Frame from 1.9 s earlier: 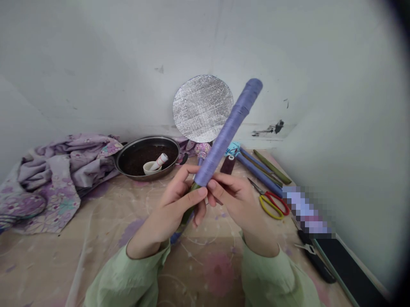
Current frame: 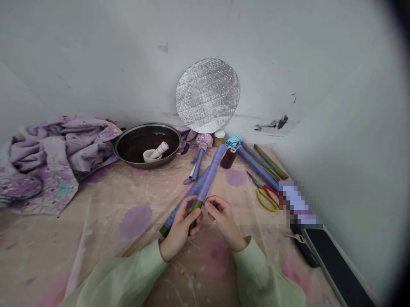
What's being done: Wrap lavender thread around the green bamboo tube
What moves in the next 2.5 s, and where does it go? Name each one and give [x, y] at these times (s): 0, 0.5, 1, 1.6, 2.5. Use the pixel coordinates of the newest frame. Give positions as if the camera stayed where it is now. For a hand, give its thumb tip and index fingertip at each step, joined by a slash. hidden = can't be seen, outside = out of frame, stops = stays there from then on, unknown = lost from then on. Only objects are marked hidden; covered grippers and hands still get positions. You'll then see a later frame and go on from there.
green bamboo tube wrapped in lavender thread: [208, 184] [208, 184] [239, 152] [270, 126] [244, 140]
left hand: [203, 206]/[197, 202] [202, 204]/[198, 201] [219, 198]/[210, 181] [244, 187]/[233, 167] [223, 169]/[229, 163]
right hand: [203, 201]/[205, 208] [204, 200]/[206, 207] [236, 194]/[231, 199] [260, 183]/[249, 188] [240, 167]/[234, 177]

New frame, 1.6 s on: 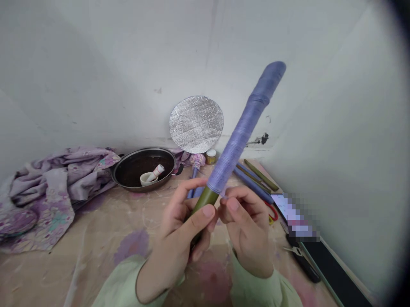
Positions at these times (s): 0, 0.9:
green bamboo tube wrapped in lavender thread: [231, 157] [220, 165]
left hand: [215, 202]/[210, 187] [204, 189]/[211, 183]
right hand: [228, 198]/[223, 203] [218, 186]/[215, 194]

